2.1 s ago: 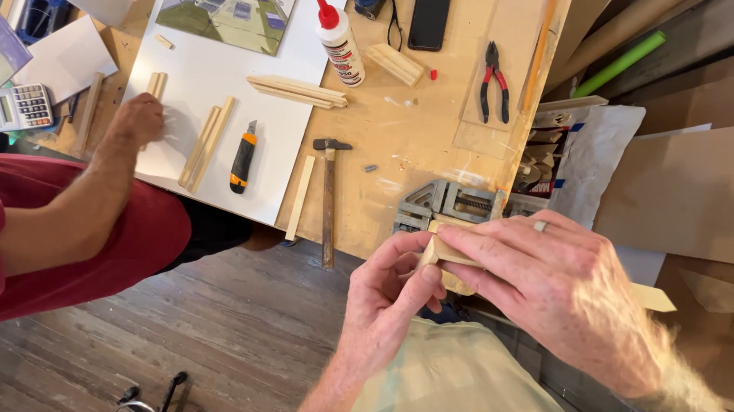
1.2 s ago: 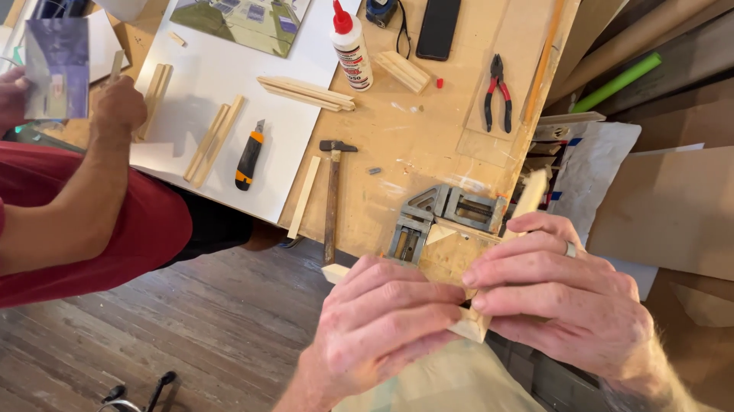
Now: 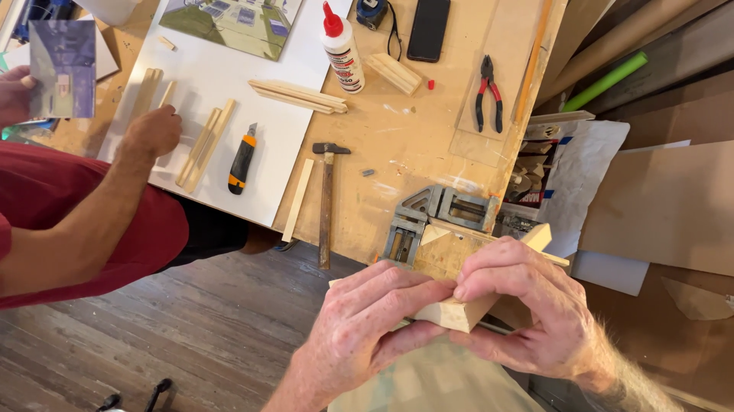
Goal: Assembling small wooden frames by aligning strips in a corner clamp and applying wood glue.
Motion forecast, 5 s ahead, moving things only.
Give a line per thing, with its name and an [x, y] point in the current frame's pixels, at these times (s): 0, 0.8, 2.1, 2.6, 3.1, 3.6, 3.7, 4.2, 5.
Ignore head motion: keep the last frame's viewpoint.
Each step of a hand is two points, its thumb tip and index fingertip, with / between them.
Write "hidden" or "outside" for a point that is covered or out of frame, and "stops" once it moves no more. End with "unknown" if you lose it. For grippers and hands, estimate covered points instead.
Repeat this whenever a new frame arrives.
L-shaped wooden frame piece: [461, 314] [458, 302] [436, 254] [420, 252] [417, 260] [415, 262] [407, 257] [394, 239] [395, 257]
left hand: [439, 327]/[448, 286] [439, 313]/[443, 277] [433, 281]/[438, 241] [422, 278]/[426, 246] [421, 282]/[415, 238] [414, 286]/[406, 244] [409, 284]/[400, 240] [384, 261]/[403, 239] [394, 284]/[403, 253]
right hand: [448, 334]/[463, 292] [450, 315]/[460, 281] [432, 281]/[432, 228] [447, 237]/[422, 216] [430, 269]/[432, 258] [432, 277]/[465, 275] [442, 274]/[477, 256] [587, 352]/[569, 350] [404, 239]/[403, 228]

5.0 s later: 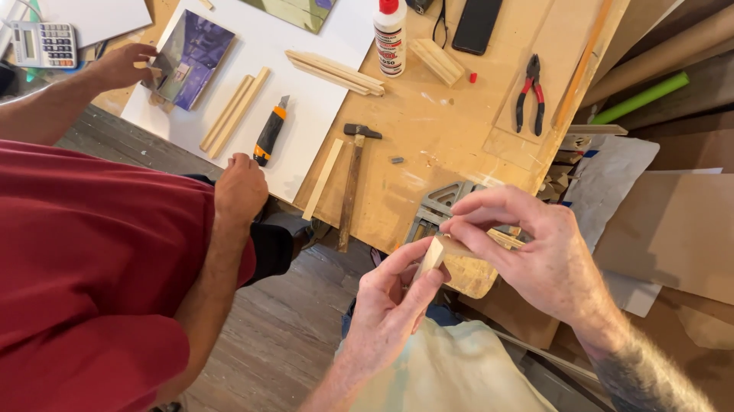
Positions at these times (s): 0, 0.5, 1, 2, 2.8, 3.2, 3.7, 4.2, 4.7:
L-shaped wooden frame piece: [440, 246] [451, 268] [374, 254] [390, 248] [434, 287] [435, 285] [432, 287] [432, 286] [438, 280]
white glue bottle with red nozzle: [391, 39] [391, 39] [391, 39] [508, 55] [498, 111] [525, 112] [561, 132] [575, 141] [590, 147]
left hand: [436, 273]/[445, 243] [454, 290]/[441, 257] [380, 278]/[364, 254] [398, 260]/[384, 241] [441, 298]/[427, 269] [438, 299]/[422, 269] [437, 301]/[423, 271] [437, 300]/[420, 271] [440, 296]/[425, 265]
right hand: [454, 229]/[454, 217] [456, 290]/[460, 260] [481, 114]/[465, 178] [616, 33]/outside [613, 53]/outside [631, 77]/outside [674, 152]/outside [681, 154]/outside [704, 176]/outside

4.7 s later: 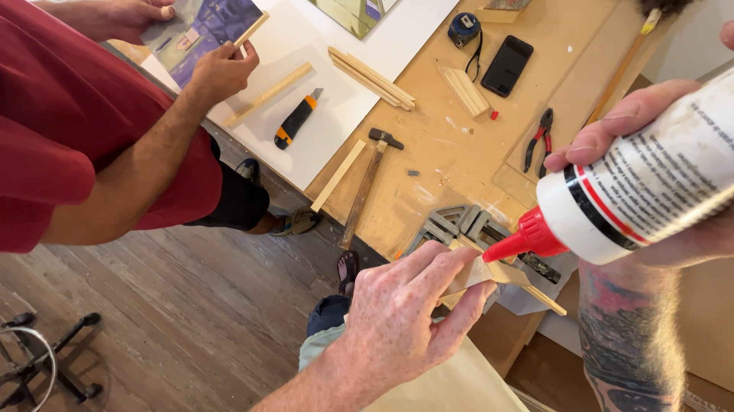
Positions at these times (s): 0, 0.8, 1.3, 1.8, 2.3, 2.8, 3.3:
L-shaped wooden frame piece: [485, 271] [391, 253] [345, 230] [331, 221] [370, 237] [465, 316] [495, 345]
white glue bottle with red nozzle: [656, 174] [487, 56] [452, 43] [442, 57] [435, 58] stops
left hand: [487, 285]/[473, 256] [394, 265]/[385, 244] [343, 240]/[340, 222] [329, 230]/[324, 215] [378, 250]/[377, 227] [470, 334]/[465, 310] [504, 361]/[500, 332]
right hand: outside/[715, 53] [480, 103]/[494, 51] [459, 76]/[444, 66] [447, 76]/[437, 64] [406, 205]/[368, 185] [515, 340]/[457, 310] outside/[508, 325]

